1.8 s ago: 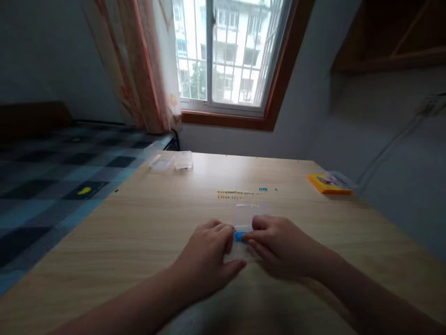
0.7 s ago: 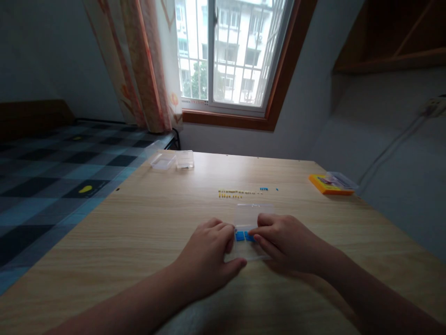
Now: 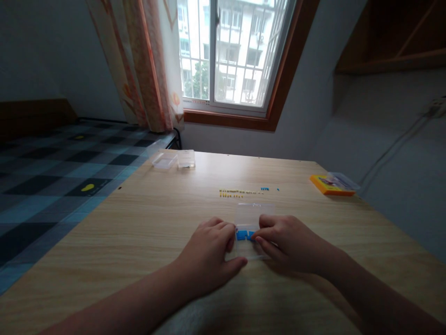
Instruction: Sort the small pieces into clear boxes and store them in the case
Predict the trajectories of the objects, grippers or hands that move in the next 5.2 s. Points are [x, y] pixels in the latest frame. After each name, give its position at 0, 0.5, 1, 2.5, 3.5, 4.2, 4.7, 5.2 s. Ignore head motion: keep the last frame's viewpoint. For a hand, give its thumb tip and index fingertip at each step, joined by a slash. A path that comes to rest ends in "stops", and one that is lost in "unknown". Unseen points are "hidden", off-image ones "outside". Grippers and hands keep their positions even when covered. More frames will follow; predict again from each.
right hand: [258, 240]/[266, 251] [260, 237]/[265, 246] [258, 239]/[256, 244] [265, 237]/[273, 247] [262, 241]/[267, 250] [262, 238]/[264, 245] [262, 236]/[268, 246] [266, 241]/[273, 250]

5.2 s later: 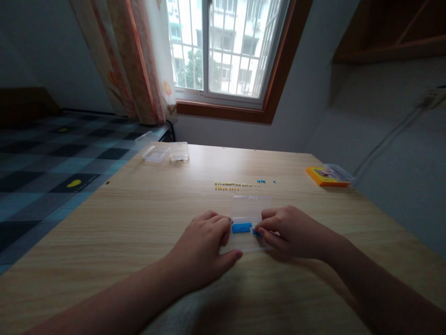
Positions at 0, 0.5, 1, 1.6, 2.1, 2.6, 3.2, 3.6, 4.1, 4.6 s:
right hand: [262, 233]/[269, 242] [264, 229]/[270, 239] [260, 232]/[266, 242] [259, 230]/[267, 241] [265, 229]/[274, 239] [263, 228]/[268, 238] [270, 236]/[274, 246] [265, 234]/[266, 243] [272, 236]/[280, 249] [268, 234]/[270, 244]

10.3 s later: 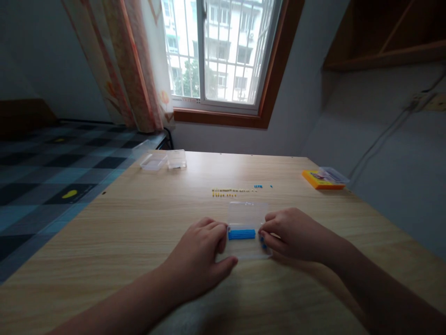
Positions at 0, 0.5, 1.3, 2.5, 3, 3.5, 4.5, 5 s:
right hand: [267, 237]/[272, 247] [267, 237]/[273, 247] [261, 233]/[271, 243] [264, 233]/[272, 244] [266, 237]/[274, 247] [262, 235]/[271, 245] [266, 242]/[266, 254] [265, 245]/[266, 255]

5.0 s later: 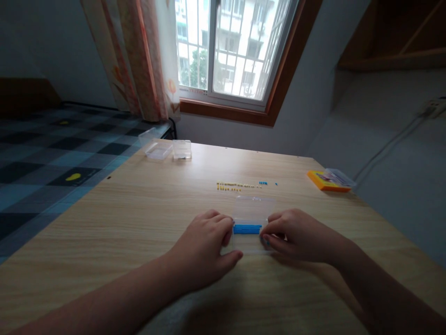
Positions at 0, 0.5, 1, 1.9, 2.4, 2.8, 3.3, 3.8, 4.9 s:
small blue piece: [269, 242] [269, 242] [269, 242] [269, 242] [269, 242] [268, 244] [260, 244] [259, 238] [260, 238]
right hand: [270, 240]/[270, 250] [272, 239]/[269, 249] [268, 232]/[275, 243] [267, 231]/[271, 241] [277, 240]/[276, 250] [276, 244]/[274, 255] [268, 245]/[262, 253] [268, 239]/[272, 249] [270, 241]/[267, 251]

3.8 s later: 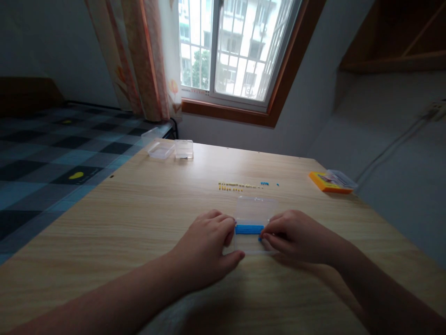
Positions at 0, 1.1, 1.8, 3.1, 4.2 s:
right hand: [270, 239]/[274, 249] [272, 241]/[269, 251] [274, 244]/[278, 255] [271, 233]/[272, 243] [281, 216]/[274, 221]

